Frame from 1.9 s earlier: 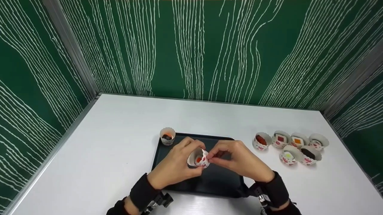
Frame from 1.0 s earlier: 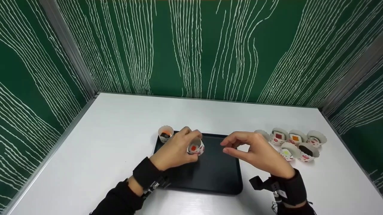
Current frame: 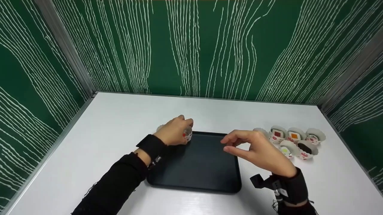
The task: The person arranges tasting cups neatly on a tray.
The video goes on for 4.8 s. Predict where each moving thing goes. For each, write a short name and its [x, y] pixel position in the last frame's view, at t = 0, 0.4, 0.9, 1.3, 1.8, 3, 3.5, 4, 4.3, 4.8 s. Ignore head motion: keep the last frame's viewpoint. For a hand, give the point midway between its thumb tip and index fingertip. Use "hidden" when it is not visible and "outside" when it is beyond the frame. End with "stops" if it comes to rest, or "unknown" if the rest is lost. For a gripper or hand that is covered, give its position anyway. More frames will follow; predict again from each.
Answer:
left hand: [197, 133] [195, 134] [195, 135] [196, 135] [196, 135] [205, 127] [202, 136] [200, 142] [199, 143] [202, 148]
right hand: [231, 147] [231, 147] [231, 147] [231, 147] [231, 147] [231, 146] [231, 146] [231, 146] [232, 145] [235, 136]

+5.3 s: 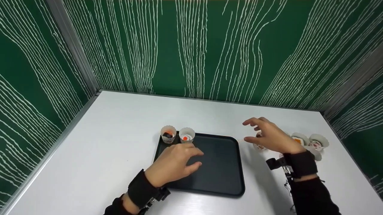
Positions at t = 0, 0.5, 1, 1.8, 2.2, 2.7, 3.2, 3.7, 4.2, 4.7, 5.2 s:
paper cup with red roe sushi: [260, 143] [260, 143] [261, 138] [256, 138] [253, 139] [251, 140] [246, 141] [243, 146] [238, 148] [233, 151] [228, 154]
right hand: [251, 131] [259, 135] [265, 138] [263, 139] [260, 140] [257, 138] [250, 139] [246, 144] [241, 148] [236, 151] [233, 153]

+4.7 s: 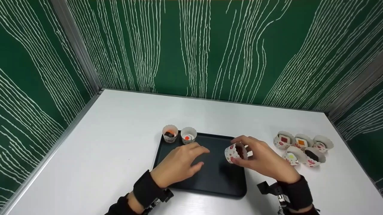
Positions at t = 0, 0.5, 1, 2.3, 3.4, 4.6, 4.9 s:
paper cup with red roe sushi: [235, 153] [231, 155] [228, 157] [221, 159] [217, 159] [212, 158] [208, 157]
right hand: [238, 152] [235, 153] [231, 155] [224, 156] stops

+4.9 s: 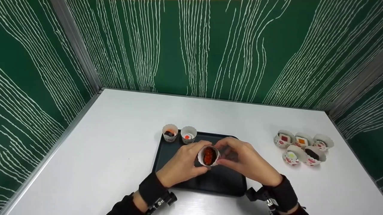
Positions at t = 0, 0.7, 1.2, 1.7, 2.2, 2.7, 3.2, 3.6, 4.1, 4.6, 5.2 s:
paper cup with red roe sushi: [208, 156] [206, 157] [206, 159] [207, 160] [210, 158] [215, 146] [213, 138] stops
left hand: [220, 156] [220, 157] [219, 159] [218, 160] [221, 158] [224, 146] [222, 137] stops
right hand: [223, 155] [222, 160] [222, 162] [234, 158] [245, 155] stops

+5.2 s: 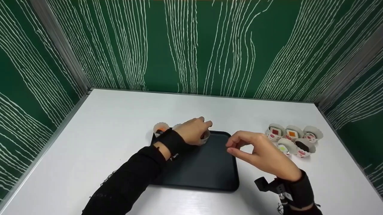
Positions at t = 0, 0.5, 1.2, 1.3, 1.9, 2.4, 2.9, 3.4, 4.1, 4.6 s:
paper cup with sushi with a dark red square center: [275, 132] [275, 132] [275, 132] [275, 132] [275, 132] [275, 132] [272, 132] [270, 132] [265, 132] [262, 133]
left hand: [216, 133] [215, 130] [206, 131] [205, 133] [201, 142] stops
right hand: [236, 149] [235, 150] [235, 150] [234, 150] [230, 148] [241, 132] [261, 127] [276, 130] [270, 130] [269, 132]

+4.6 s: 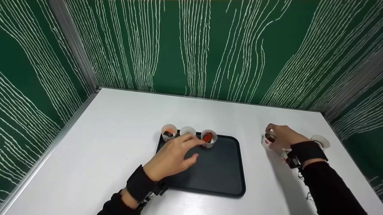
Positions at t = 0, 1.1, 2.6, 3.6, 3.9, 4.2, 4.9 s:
paper cup with sushi with a dark red square center: [269, 139] [263, 139] [238, 149] [230, 155] [229, 155] [227, 157] [223, 158]
left hand: [210, 148] [210, 146] [216, 150] [222, 156] [223, 158] [225, 161] [223, 157]
right hand: [275, 139] [266, 139] [242, 148] [233, 153] [232, 154] [229, 156] [227, 157]

